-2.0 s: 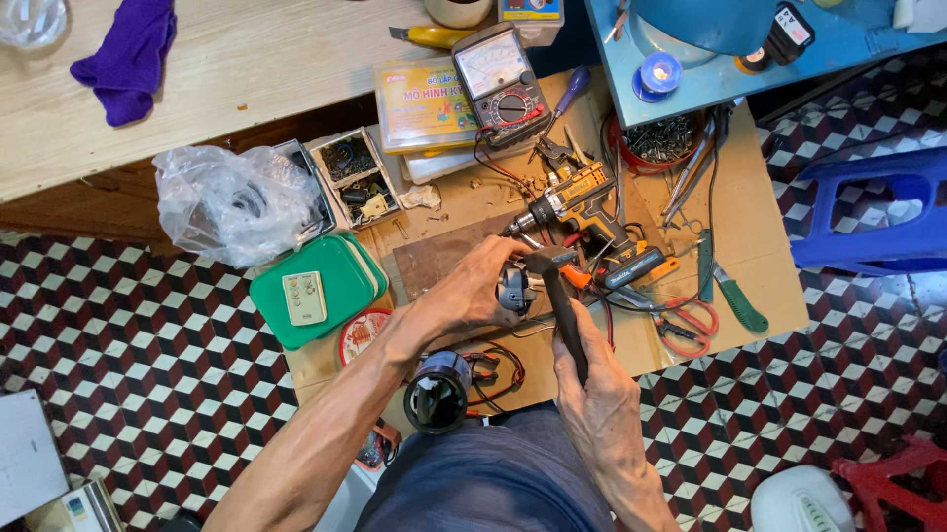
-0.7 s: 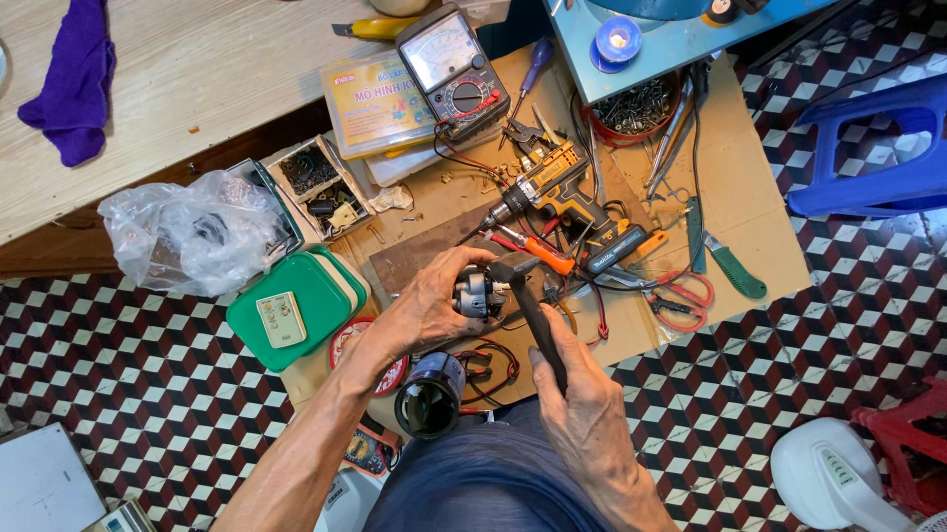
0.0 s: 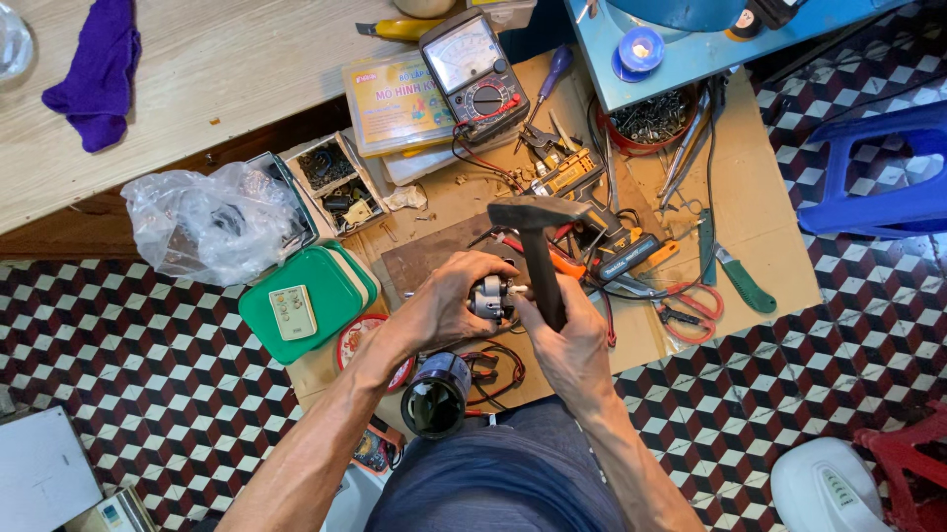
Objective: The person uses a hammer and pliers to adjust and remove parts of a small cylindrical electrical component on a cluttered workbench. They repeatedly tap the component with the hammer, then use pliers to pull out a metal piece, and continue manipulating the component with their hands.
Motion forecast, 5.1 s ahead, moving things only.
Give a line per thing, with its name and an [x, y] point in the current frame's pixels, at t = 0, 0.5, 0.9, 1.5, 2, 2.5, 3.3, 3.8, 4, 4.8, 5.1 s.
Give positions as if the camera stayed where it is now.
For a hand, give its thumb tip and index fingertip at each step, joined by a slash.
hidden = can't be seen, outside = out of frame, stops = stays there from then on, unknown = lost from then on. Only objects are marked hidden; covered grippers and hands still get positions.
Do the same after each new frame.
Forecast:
hammer with wooden handle: [543, 275] [514, 264] [526, 257] [542, 262] [532, 265] [530, 265] [542, 266] [581, 319] [564, 318] [533, 318] [536, 316]
small cylindrical electric motor: [490, 297] [486, 298] [491, 296] [504, 295] [495, 287] [493, 288] [494, 286] [491, 285] [482, 285] [475, 286] [472, 281]
left hand: [493, 326]/[511, 271] [493, 333]/[501, 271] [503, 320]/[495, 251] [533, 312]/[506, 261] [509, 292]/[499, 260] [510, 286]/[501, 259] [506, 274]/[497, 262] [516, 277]/[504, 265] [510, 275]/[497, 261] [503, 278]/[488, 261] [501, 273]/[488, 260]
right hand: [521, 303]/[536, 289] [506, 282]/[516, 269] [513, 273]/[527, 264] [521, 269]/[520, 265] [514, 277]/[518, 278] [510, 274]/[516, 272] [525, 265]/[525, 270] [579, 351]/[584, 304] [571, 353]/[574, 301] [535, 350]/[538, 305] [537, 346]/[548, 301]

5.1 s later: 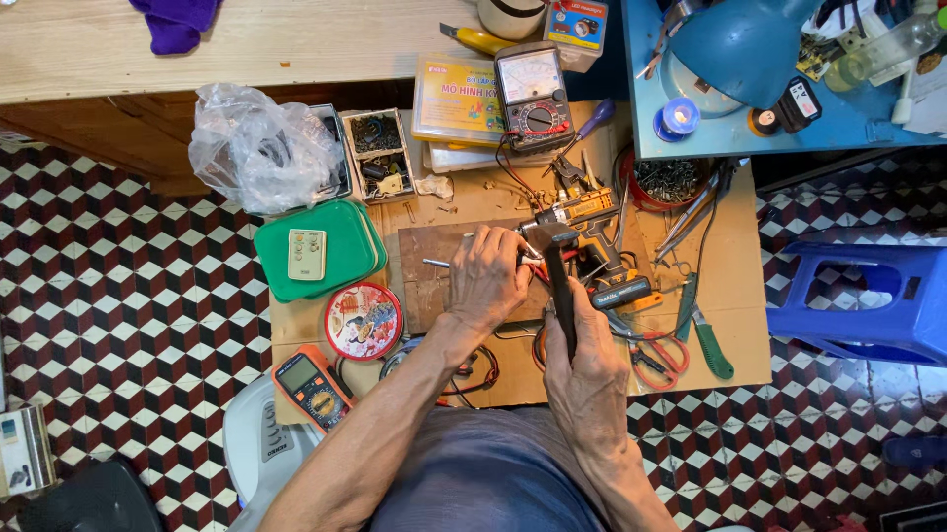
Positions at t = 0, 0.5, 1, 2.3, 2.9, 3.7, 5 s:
hammer with wooden handle: [561, 291] [576, 292] [590, 299] [534, 295] [535, 298] [527, 295] [572, 318]
left hand: [524, 264]/[518, 247] [517, 266]/[511, 253] [512, 268]/[517, 251] [521, 267]/[526, 252] [517, 270]/[522, 252] [515, 270]/[516, 256] [505, 268]/[502, 252]
right hand: [554, 319]/[575, 279] [565, 320]/[579, 280] [565, 328]/[577, 299] [525, 284]/[505, 279] [508, 296]/[499, 283] [504, 296]/[497, 283] [487, 304]/[500, 272]

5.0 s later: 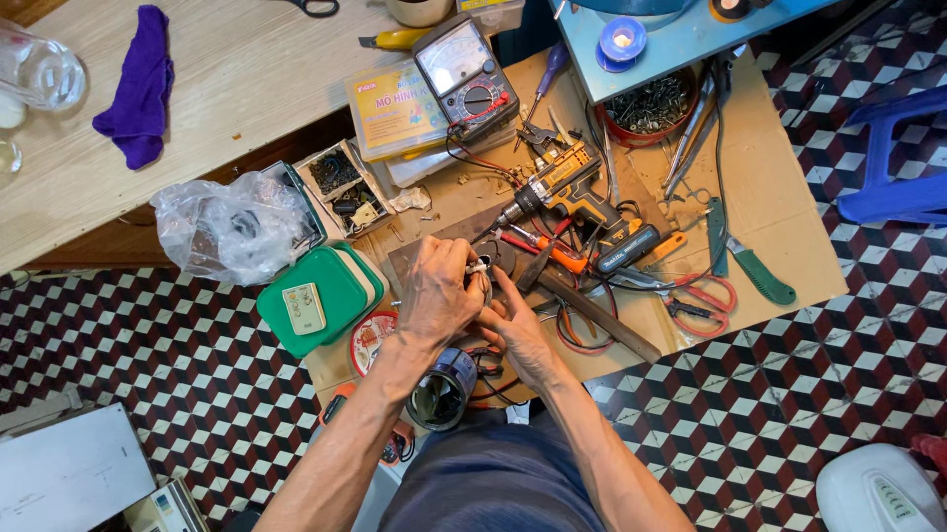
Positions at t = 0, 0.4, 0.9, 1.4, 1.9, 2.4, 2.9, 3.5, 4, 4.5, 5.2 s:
thin metal pin: hidden hidden hidden hidden hidden hidden hidden [530, 251] [508, 260] [495, 265] hidden
left hand: [478, 276]/[469, 262] [483, 282]/[476, 265] [481, 300]/[478, 263] [495, 308]/[479, 256] [494, 307]/[432, 268] [497, 307]/[452, 267] [501, 309]/[458, 263] [496, 304]/[452, 263] [493, 304]/[450, 261] [489, 304]/[447, 260] [492, 301]/[457, 253]
right hand: [479, 313]/[497, 268] [483, 309]/[501, 268] [485, 309]/[501, 265] [492, 306]/[504, 267] [492, 320]/[506, 274] [529, 310]/[523, 282] [536, 249]/[530, 245] [542, 243]/[530, 238] [516, 266]/[512, 256] [505, 274]/[502, 259] [503, 284]/[489, 269]

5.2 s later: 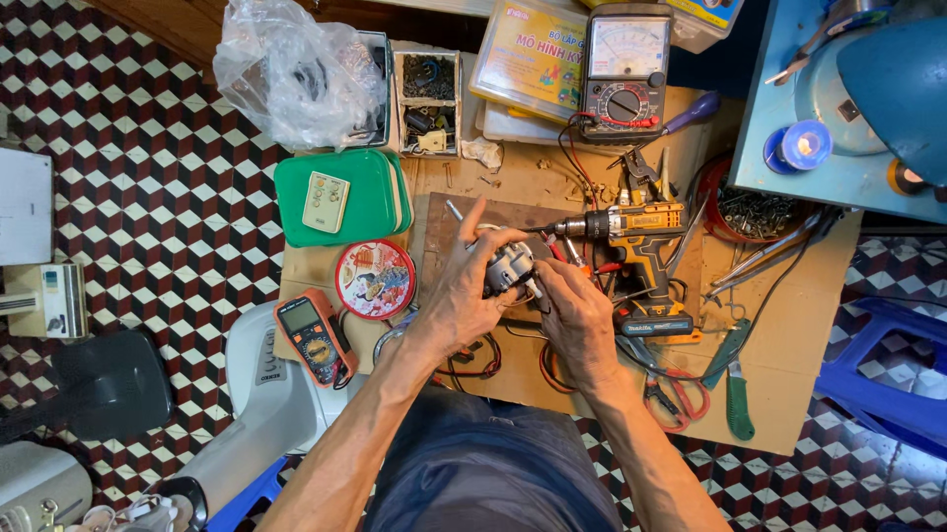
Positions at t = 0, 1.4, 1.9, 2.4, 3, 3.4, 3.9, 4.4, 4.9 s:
hammer with wooden handle: [592, 334] [592, 334] [592, 334] [592, 334] [587, 332] [571, 333] [558, 283] [557, 276] [568, 285]
small cylindrical electric motor: [507, 267] [507, 267] [512, 267] [511, 264] [527, 268] [529, 265] [535, 273] [544, 278] [532, 276]
left hand: [522, 295]/[523, 233] [528, 284]/[536, 249] [530, 287]/[539, 256] [527, 279]/[535, 258] [535, 287]/[550, 267] [534, 283]/[553, 262] [536, 290]/[555, 271] [546, 296]/[566, 273] [530, 289]/[554, 264]
right hand: [541, 285]/[539, 264] [544, 282]/[537, 254] [545, 288]/[539, 254] [545, 303]/[569, 273] [577, 341]/[598, 326] [550, 330]/[553, 336] [540, 269]/[536, 278] [535, 266]/[531, 278] [553, 278]/[549, 287]

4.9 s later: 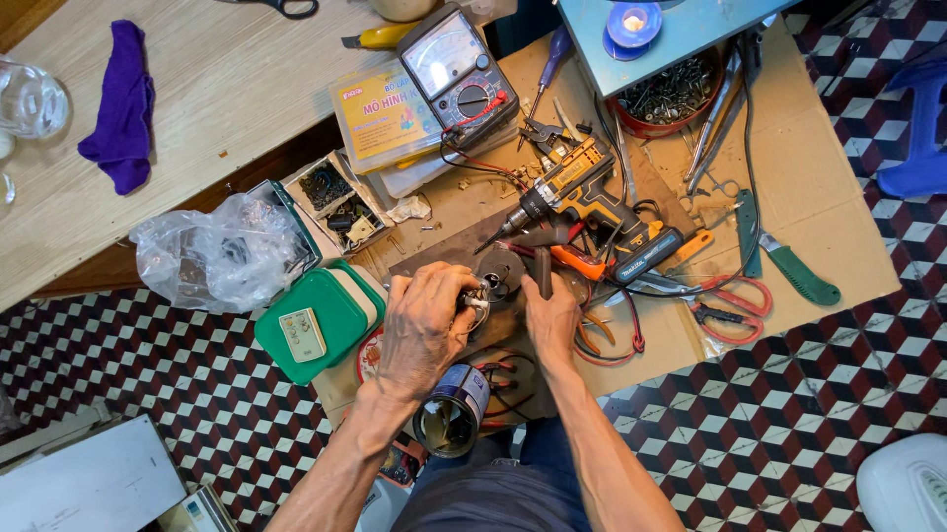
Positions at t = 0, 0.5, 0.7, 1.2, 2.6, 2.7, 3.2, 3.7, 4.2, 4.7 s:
hammer with wooden handle: [543, 276] [570, 331] [560, 313] [537, 307] [538, 304] [535, 300] [577, 324] [501, 410] [506, 384] [506, 358]
left hand: [474, 313]/[471, 283] [481, 306]/[478, 281] [482, 306]/[478, 281] [483, 306]/[478, 282] [487, 314]/[485, 291] [491, 320]/[485, 294] [490, 310]/[489, 291] [487, 305]/[484, 293] [490, 308]/[483, 292] [494, 306]/[488, 287]
right hand: [526, 279]/[531, 288] [545, 322]/[564, 313] [543, 310]/[567, 292] [537, 318]/[542, 278] [540, 307]/[549, 279] [539, 314]/[546, 280] [562, 325]/[575, 303] [518, 405]/[529, 358] [491, 346]/[503, 335] [497, 323]/[504, 318]

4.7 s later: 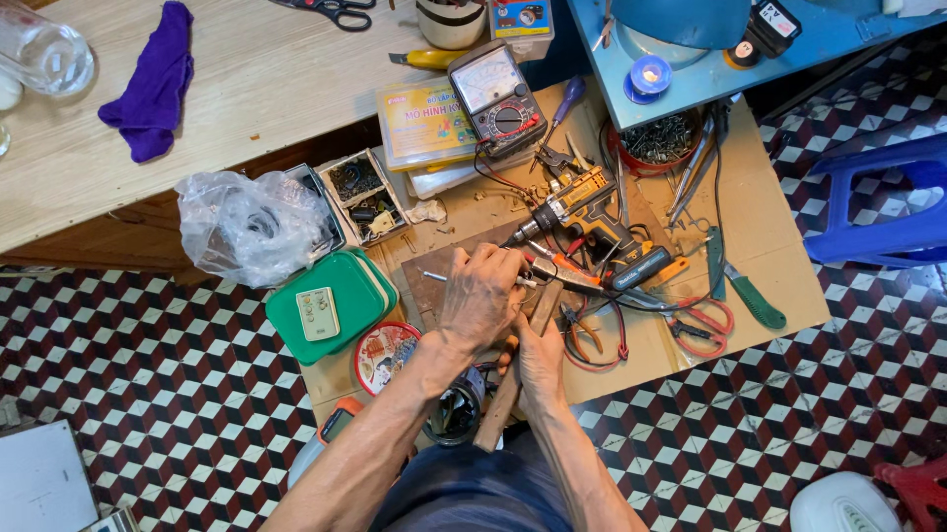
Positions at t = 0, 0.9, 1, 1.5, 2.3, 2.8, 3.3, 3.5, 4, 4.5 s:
hammer with wooden handle: [531, 334] [535, 336] [534, 336] [533, 335] [542, 333] [543, 330] [602, 314] [610, 307] stops
small cylindrical electric motor: [500, 285] [501, 287] [500, 288] [503, 286] [509, 288] [504, 294] [510, 302] [515, 304] [525, 301] [527, 305]
left hand: [521, 291]/[520, 272] [528, 290]/[521, 270] [529, 286]/[521, 267] [525, 287]/[519, 268] [524, 313]/[527, 257] [517, 333]/[512, 264] [512, 322]/[517, 273] [522, 328]/[520, 275] [540, 333]/[519, 274] [540, 332]/[524, 275]
right hand: [516, 312]/[517, 313] [521, 313]/[523, 314] [523, 312]/[523, 314] [523, 310]/[523, 310] [531, 311]/[529, 314] [524, 314]/[528, 317] [598, 335]/[607, 306] [582, 282]/[584, 272] [575, 267]/[574, 269] [595, 247]/[597, 237]

